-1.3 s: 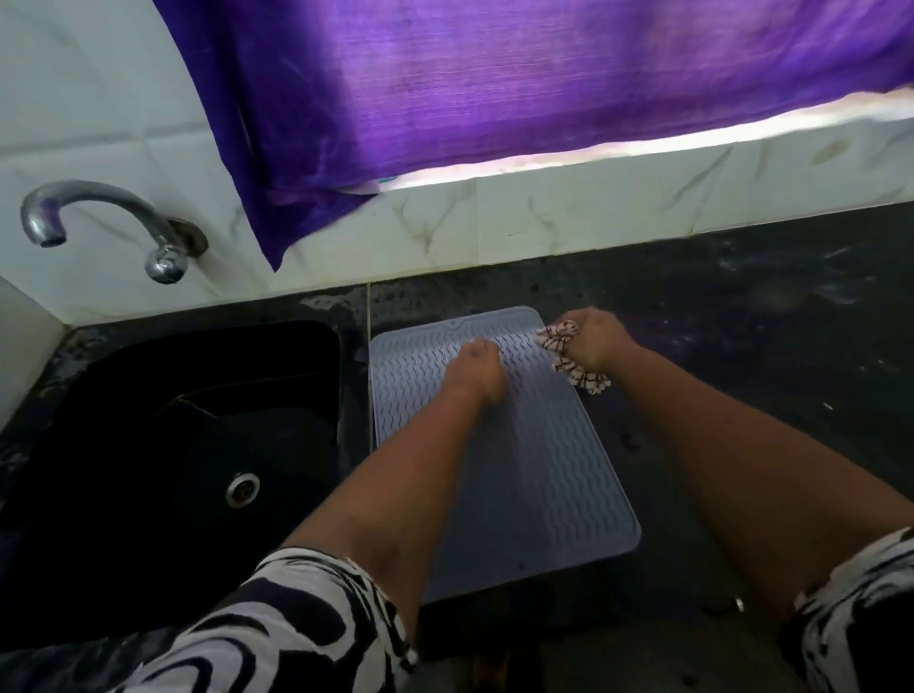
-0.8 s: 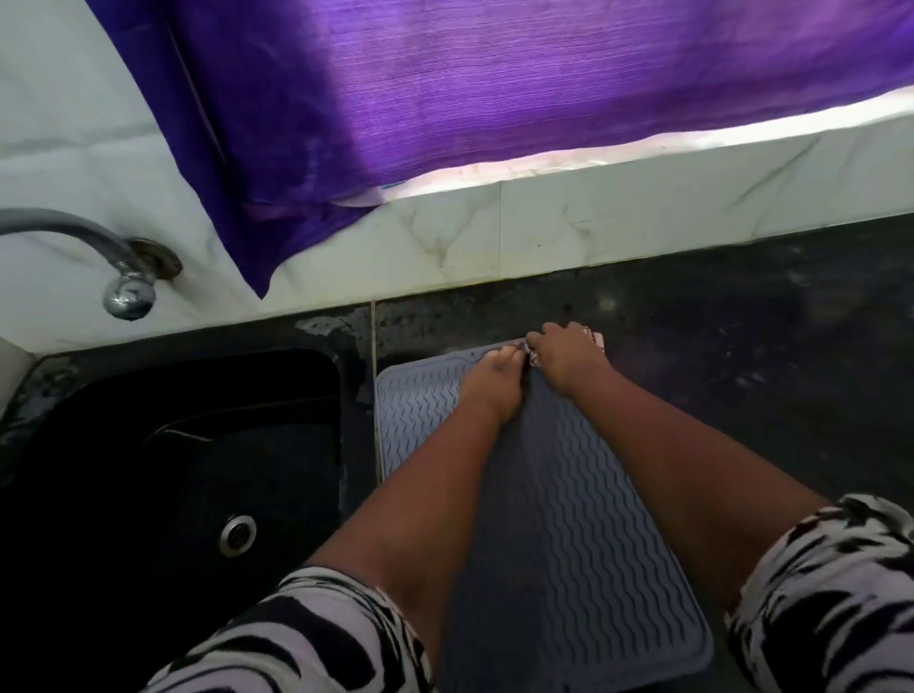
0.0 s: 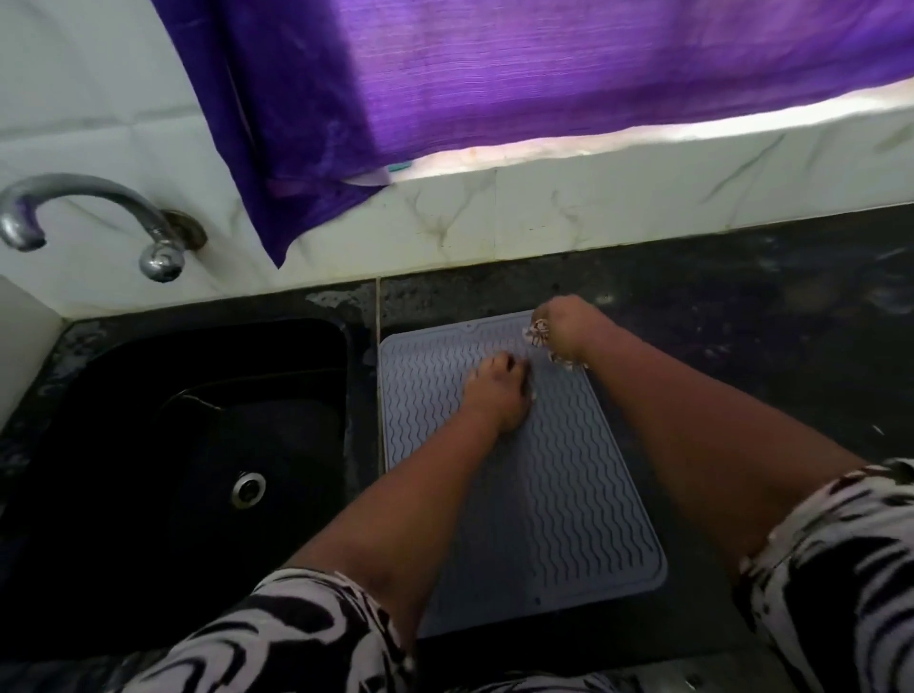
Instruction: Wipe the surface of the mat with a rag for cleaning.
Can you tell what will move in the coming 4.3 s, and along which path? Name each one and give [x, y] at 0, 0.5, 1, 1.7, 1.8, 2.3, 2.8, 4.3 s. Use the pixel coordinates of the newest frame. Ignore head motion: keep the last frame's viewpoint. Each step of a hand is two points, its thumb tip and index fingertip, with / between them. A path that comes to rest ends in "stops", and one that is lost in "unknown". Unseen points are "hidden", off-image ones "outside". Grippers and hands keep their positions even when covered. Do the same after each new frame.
checkered rag: [548, 343] [593, 455] [597, 449] [691, 621] [671, 571] [681, 652] [701, 646] outside
left hand: [533, 388]/[521, 359] [530, 391]/[518, 355] [540, 435]/[523, 400] [562, 491]/[539, 438] [567, 505]/[543, 453] [569, 518]/[546, 465] [555, 534]/[528, 480] [540, 559]/[511, 502]
right hand: [552, 346]/[543, 334] [573, 426]/[570, 413] [599, 442]/[581, 422] [634, 544]/[632, 514] [619, 501]/[617, 476] [656, 575]/[627, 538] [653, 540]/[643, 522] [695, 592]/[692, 573]

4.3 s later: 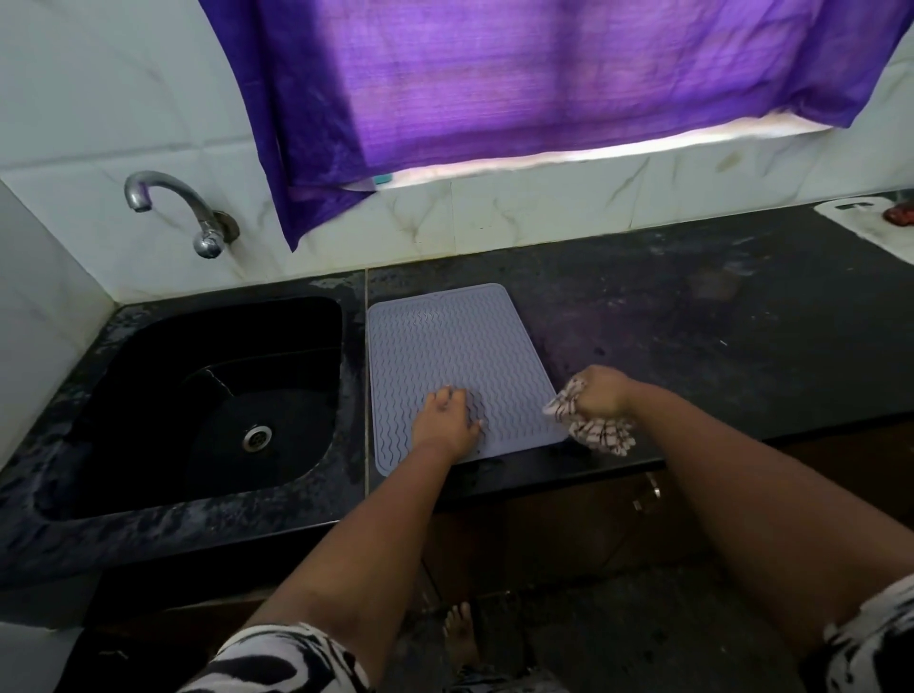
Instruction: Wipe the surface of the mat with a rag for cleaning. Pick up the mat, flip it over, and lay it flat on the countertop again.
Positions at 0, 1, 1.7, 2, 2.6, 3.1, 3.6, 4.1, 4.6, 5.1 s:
gray ribbed silicone mat: [454, 369] [454, 369] [455, 369] [446, 316] [448, 364] stops
checkered rag: [591, 423] [603, 371] stops
left hand: [479, 416]/[460, 387] [423, 393]/[399, 378] [385, 426]/[369, 432] [382, 302]/[384, 304] [387, 421]/[394, 417] [372, 433]/[370, 435] [372, 438]/[369, 436] [377, 440]/[367, 445] [375, 443]/[357, 439] [400, 448]/[385, 436]
right hand: [573, 408]/[576, 407] [543, 380]/[552, 372] [539, 402]/[541, 397] [513, 285]/[504, 285] [538, 387]/[538, 393] [544, 397]/[550, 400] [540, 402]/[559, 404] [543, 404]/[561, 411] [549, 416]/[567, 403] [534, 423]/[536, 411]

